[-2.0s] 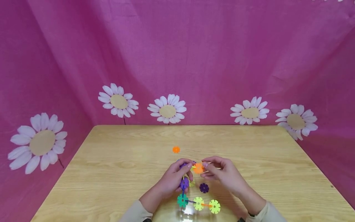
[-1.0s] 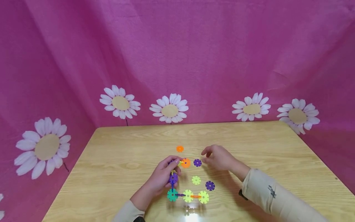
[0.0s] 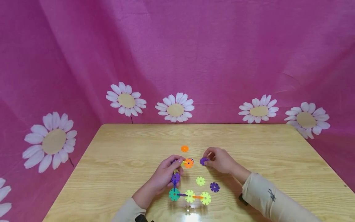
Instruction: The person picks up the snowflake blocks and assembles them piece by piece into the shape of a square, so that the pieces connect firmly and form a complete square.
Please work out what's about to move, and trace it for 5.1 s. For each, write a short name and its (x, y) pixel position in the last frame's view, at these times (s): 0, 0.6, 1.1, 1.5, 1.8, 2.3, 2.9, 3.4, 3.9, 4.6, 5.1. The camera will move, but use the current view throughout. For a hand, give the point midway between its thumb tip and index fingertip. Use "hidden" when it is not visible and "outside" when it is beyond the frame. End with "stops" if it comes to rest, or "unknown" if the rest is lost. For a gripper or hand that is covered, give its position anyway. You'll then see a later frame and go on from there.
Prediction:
multicolored snowflake block assembly: (175, 190) (176, 191) (177, 191) (177, 192) (177, 193) (178, 195) (178, 194) (179, 197) (182, 203) (181, 202) (180, 201)
purple snowflake block: (204, 162) (205, 161) (206, 165) (202, 167) (201, 167) (200, 168) (198, 166) (198, 167) (193, 169) stops
left hand: (186, 157) (187, 159) (188, 159) (189, 160) (189, 160) (190, 162) (190, 161) (192, 162) (193, 167) (191, 168) (190, 167)
right hand: (206, 159) (208, 157) (209, 162) (205, 165) (203, 165) (202, 165) (200, 164) (201, 164) (197, 165) (194, 165) (195, 155)

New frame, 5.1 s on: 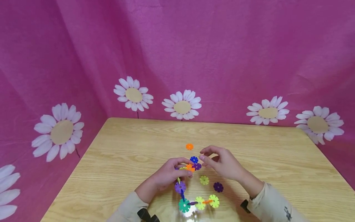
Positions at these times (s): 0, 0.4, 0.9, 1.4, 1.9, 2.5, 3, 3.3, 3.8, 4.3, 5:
orange snowflake block: (190, 147) (190, 147) (189, 147) (189, 146) (192, 147) (199, 152) (205, 159) (207, 164) (207, 167) (206, 169) (204, 171)
right hand: (201, 155) (201, 144) (192, 145) (191, 145) (195, 143) (201, 148) (208, 154) (210, 159) (209, 162) (208, 165) (207, 166)

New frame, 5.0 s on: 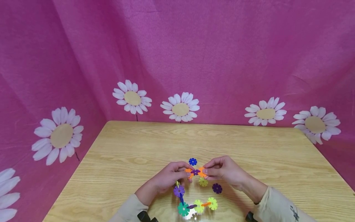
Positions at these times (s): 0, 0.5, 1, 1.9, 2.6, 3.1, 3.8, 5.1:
multicolored snowflake block assembly: (183, 202) (184, 202) (190, 200) (192, 200) (191, 197) stops
purple snowflake block: (195, 172) (195, 169) (194, 169) (188, 168) (186, 167) (186, 166) (186, 166) hidden
orange snowflake block: (202, 172) (201, 169) (199, 164) (191, 163) stops
blue snowflake block: (192, 162) (192, 162) (192, 162) (192, 162) (194, 160) (195, 159) (200, 162) (196, 166)
left hand: (194, 169) (194, 167) (195, 162) stops
right hand: (205, 167) (203, 164) (199, 159) (199, 155) (196, 158) (198, 155) (204, 159) (199, 164)

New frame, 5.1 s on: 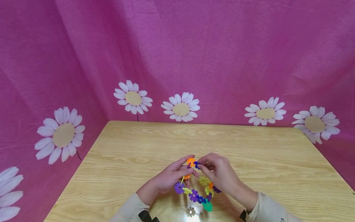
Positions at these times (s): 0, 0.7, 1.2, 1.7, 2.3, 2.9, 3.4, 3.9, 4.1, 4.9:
multicolored snowflake block assembly: (194, 195) (197, 198) (205, 199) (203, 196) (202, 195) (201, 199) (201, 212) (200, 221) (200, 219) (201, 218)
orange snowflake block: (191, 162) (190, 163) (188, 166) (185, 165) (184, 163) (186, 166) (185, 175) stops
blue snowflake block: (197, 165) (196, 164) (194, 165) (193, 164) (192, 163) (194, 166) (194, 178) (196, 185) (195, 184) (194, 181)
purple snowflake block: (217, 189) (217, 189) (217, 189) (217, 189) (217, 189) (219, 188) (220, 188) (218, 186) (217, 183) (212, 174)
left hand: (195, 159) (194, 159) (198, 167) (196, 164) (195, 162) (196, 165) (197, 174) (198, 179) stops
right hand: (199, 163) (198, 162) (196, 163) (201, 154) (219, 179) (218, 180) (217, 184) (219, 180) (218, 177) (215, 169)

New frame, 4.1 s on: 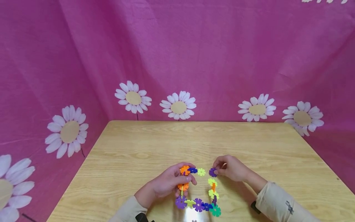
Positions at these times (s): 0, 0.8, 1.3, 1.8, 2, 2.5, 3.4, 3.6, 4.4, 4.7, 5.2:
multicolored snowflake block assembly: (199, 205) (199, 203) (199, 203) (198, 202) (198, 202) (198, 202) (201, 203) (201, 204) (197, 193) (196, 194) (193, 206)
orange snowflake block: (185, 170) (184, 169) (184, 168) (184, 168) (184, 168) (184, 168) (184, 167) (184, 167) (179, 163) (179, 163) (178, 172)
blue snowflake block: (192, 170) (192, 169) (192, 168) (191, 168) (192, 168) (192, 168) (192, 170) (192, 170) (185, 163) (185, 164) (184, 172)
purple snowflake block: (213, 172) (208, 163) (204, 167) (201, 168) (201, 167) (201, 169) (199, 170) (199, 170) (192, 163) (192, 164) (191, 173)
left hand: (195, 169) (194, 168) (195, 167) (194, 166) (194, 166) (194, 166) (194, 166) (194, 167) (190, 162) (190, 162) (189, 171)
right hand: (215, 168) (211, 160) (207, 163) (204, 164) (205, 164) (205, 166) (202, 168) (202, 168) (202, 154) (208, 155) (204, 166)

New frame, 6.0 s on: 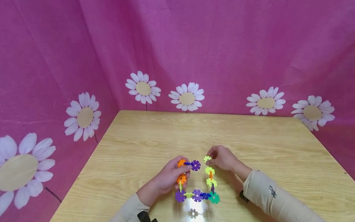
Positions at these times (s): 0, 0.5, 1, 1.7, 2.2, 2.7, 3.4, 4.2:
multicolored snowflake block assembly: (197, 195) (198, 190) (200, 187) (201, 185) (201, 184) (202, 185) (202, 188) (201, 182)
orange snowflake block: (181, 163) (183, 159) (184, 157) (184, 156) (184, 155) (185, 155) (188, 157) (185, 153)
blue snowflake block: (188, 164) (189, 160) (190, 157) (190, 156) (190, 155) (191, 156) (193, 158) (190, 153)
purple snowflake block: (195, 165) (196, 161) (197, 159) (197, 156) (197, 156) (198, 156) (200, 159) (198, 153)
yellow-green snowflake block: (207, 159) (209, 156) (209, 156) (208, 155) (208, 154) (207, 154) (210, 155) (206, 151)
left hand: (193, 163) (194, 159) (195, 157) (195, 155) (195, 154) (196, 155) (198, 158) (196, 153)

